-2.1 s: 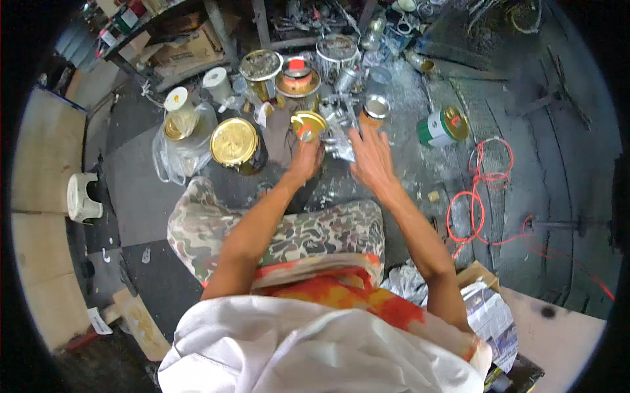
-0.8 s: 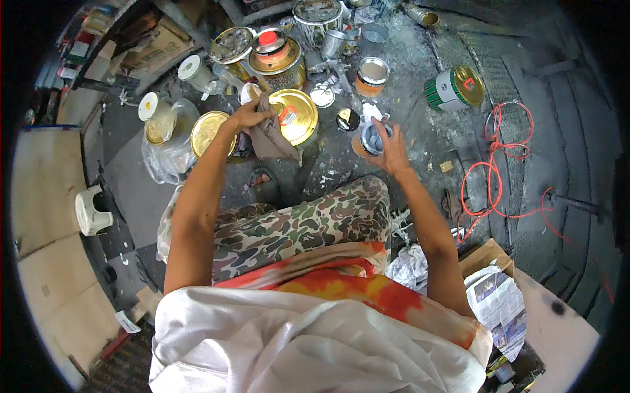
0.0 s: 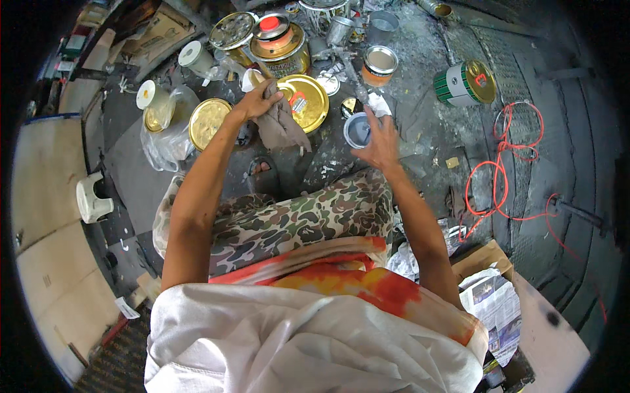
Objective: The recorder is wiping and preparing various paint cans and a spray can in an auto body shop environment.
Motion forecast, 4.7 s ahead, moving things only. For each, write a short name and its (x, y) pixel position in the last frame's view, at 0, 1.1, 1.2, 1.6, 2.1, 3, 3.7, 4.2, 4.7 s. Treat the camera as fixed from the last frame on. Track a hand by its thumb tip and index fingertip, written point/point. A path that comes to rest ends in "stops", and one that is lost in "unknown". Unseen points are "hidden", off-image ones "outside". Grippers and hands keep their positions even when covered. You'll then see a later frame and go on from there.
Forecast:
green can with gold top: (300, 103) (333, 115) (334, 114) (337, 115) stops
brown rag: (280, 125) (319, 140) (321, 141) stops
plastic paint mixing cup: (359, 131) (369, 136) (369, 135) (375, 142) stops
stirring stick: hidden hidden hidden hidden (391, 132) (388, 156) (394, 156) stops
left hand: (284, 95)/(272, 80) (320, 105)/(311, 87) (323, 106)/(313, 88) stops
right hand: (356, 151)/(367, 107) (362, 155)/(380, 113) (362, 153)/(383, 114) (367, 157)/(396, 122) (394, 127)/(401, 124) (391, 157)/(394, 158) (402, 160)/(406, 161) stops

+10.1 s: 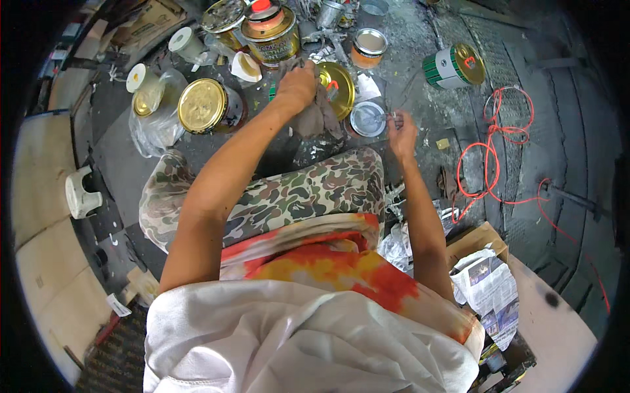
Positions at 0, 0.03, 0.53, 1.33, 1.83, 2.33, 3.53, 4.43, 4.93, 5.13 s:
green can with gold top: (331, 90) (331, 90) (330, 90) (323, 88) (295, 83) (287, 86) stops
brown rag: (317, 116) (317, 116) (316, 116) (308, 114) (276, 105) (267, 109) (267, 122) stops
plastic paint mixing cup: (367, 120) (367, 120) (367, 120) (355, 114) (335, 105) (342, 109) (361, 115) stops
stirring stick: (385, 117) (385, 117) hidden hidden hidden hidden (376, 110) (371, 110) stops
left hand: (318, 79)/(307, 65) (318, 79)/(307, 65) (317, 80)/(306, 66) (308, 80)/(296, 67) (276, 73)/(264, 60) (267, 78)/(255, 65) (269, 70)/(255, 69) (275, 73)/(255, 76) stops
right hand: (389, 118)/(396, 109) (389, 119)/(396, 109) (362, 143)/(388, 107) (348, 134)/(368, 94) (330, 124)/(348, 83) (334, 126)/(357, 92) (376, 111)/(383, 112) stops

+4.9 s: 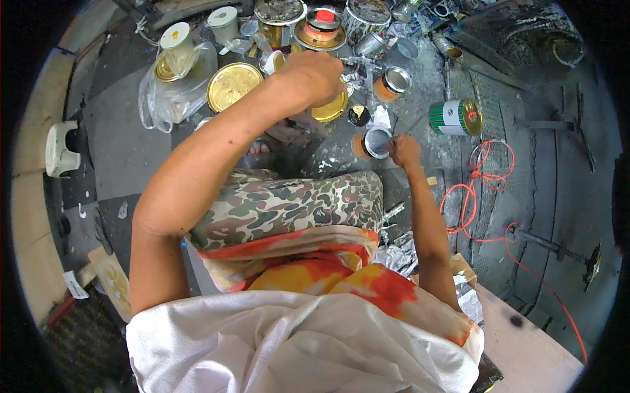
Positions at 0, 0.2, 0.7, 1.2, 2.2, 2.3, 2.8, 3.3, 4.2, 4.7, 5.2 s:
small orange paint can: (392, 84) (392, 84) (392, 84) (392, 84) (392, 84) (392, 84) (392, 84) (392, 84) (395, 86) (404, 108) (408, 120)
small round metal lid: (397, 79) (397, 79) (397, 79) (397, 79) (397, 79) (397, 79) (397, 79) (397, 79) (401, 81) (413, 102) (430, 91)
left hand: (345, 88)/(321, 82) (346, 88)/(322, 82) (341, 88)/(320, 84) (342, 90)/(320, 86) (329, 90)/(314, 84) (329, 90)/(313, 84) (329, 93)/(314, 88) (321, 93)/(311, 88) (387, 92)/(390, 88) (401, 123)/(402, 118) (404, 87)/(400, 84)
right hand: (385, 143)/(391, 144) (385, 141)/(392, 142) (384, 145)/(390, 145) (384, 143)/(390, 144) (383, 143)/(386, 144) (386, 143)/(388, 144) (379, 142)/(386, 144) (396, 109)/(411, 107) (378, 93)/(405, 87) (387, 124)/(412, 110) (406, 155)/(418, 145)

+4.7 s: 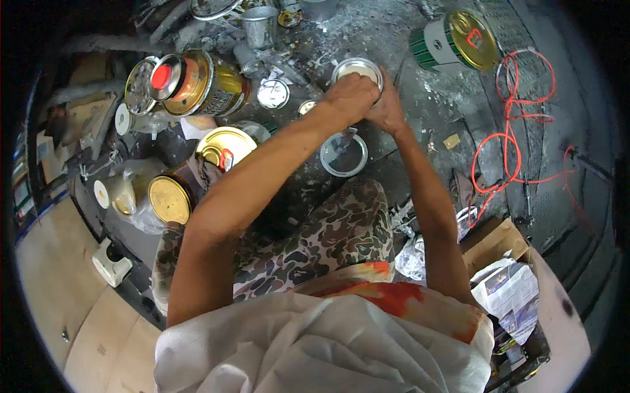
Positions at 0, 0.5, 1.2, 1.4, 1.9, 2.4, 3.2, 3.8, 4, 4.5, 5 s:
small orange paint can: (357, 81) (368, 101) stops
small round metal lid: (357, 74) (336, 78) (237, 167) stops
left hand: (366, 102)/(365, 92) (322, 71)/(318, 67) (206, 142)/(206, 140) (208, 154)/(206, 150) (299, 287)/(307, 271) (292, 290)/(302, 276) (283, 280)/(290, 272) (283, 294)/(287, 282) (280, 295)/(285, 283) (276, 289)/(282, 282) (279, 249)/(284, 241)
right hand: (351, 108)/(379, 67) (396, 135)/(411, 108) (373, 242)/(382, 243) (356, 270)/(350, 267) (338, 277)/(326, 264) (312, 287)/(300, 276) (300, 283)/(293, 274) (306, 291)/(290, 287) (305, 291)/(290, 288) (296, 285)/(288, 277) (383, 161)/(389, 143)

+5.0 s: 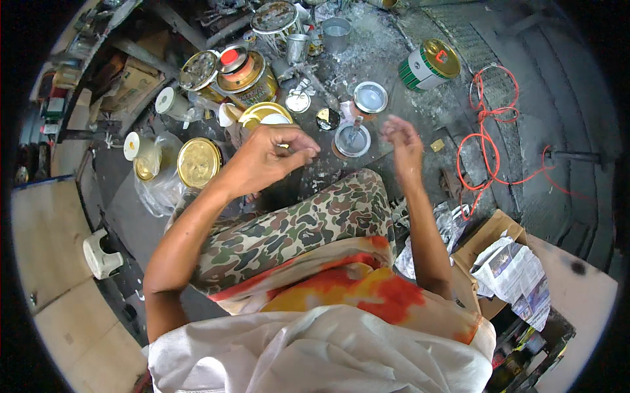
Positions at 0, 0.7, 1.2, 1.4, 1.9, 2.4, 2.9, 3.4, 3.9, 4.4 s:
small orange paint can: (369, 100) (375, 96) (398, 132) (389, 142) (380, 138) (380, 134) (381, 137) (388, 140) (386, 141) (392, 148)
left hand: (310, 156)/(313, 154) (273, 148)/(277, 139) (258, 148)/(258, 142) (257, 151)/(255, 147) (252, 154)/(245, 147) (254, 152)/(245, 147) (226, 133)/(219, 129) (264, 139)/(260, 127) (277, 145)/(273, 139) (264, 143)/(259, 137)
right hand: (382, 133)/(385, 123) (360, 106)/(382, 92) (404, 153)/(407, 116) (399, 163)/(397, 124) (391, 160)/(386, 119) (392, 155)/(386, 114) (392, 160)/(388, 120) (381, 165)/(392, 125) (383, 165)/(395, 130) (395, 168)/(403, 137)

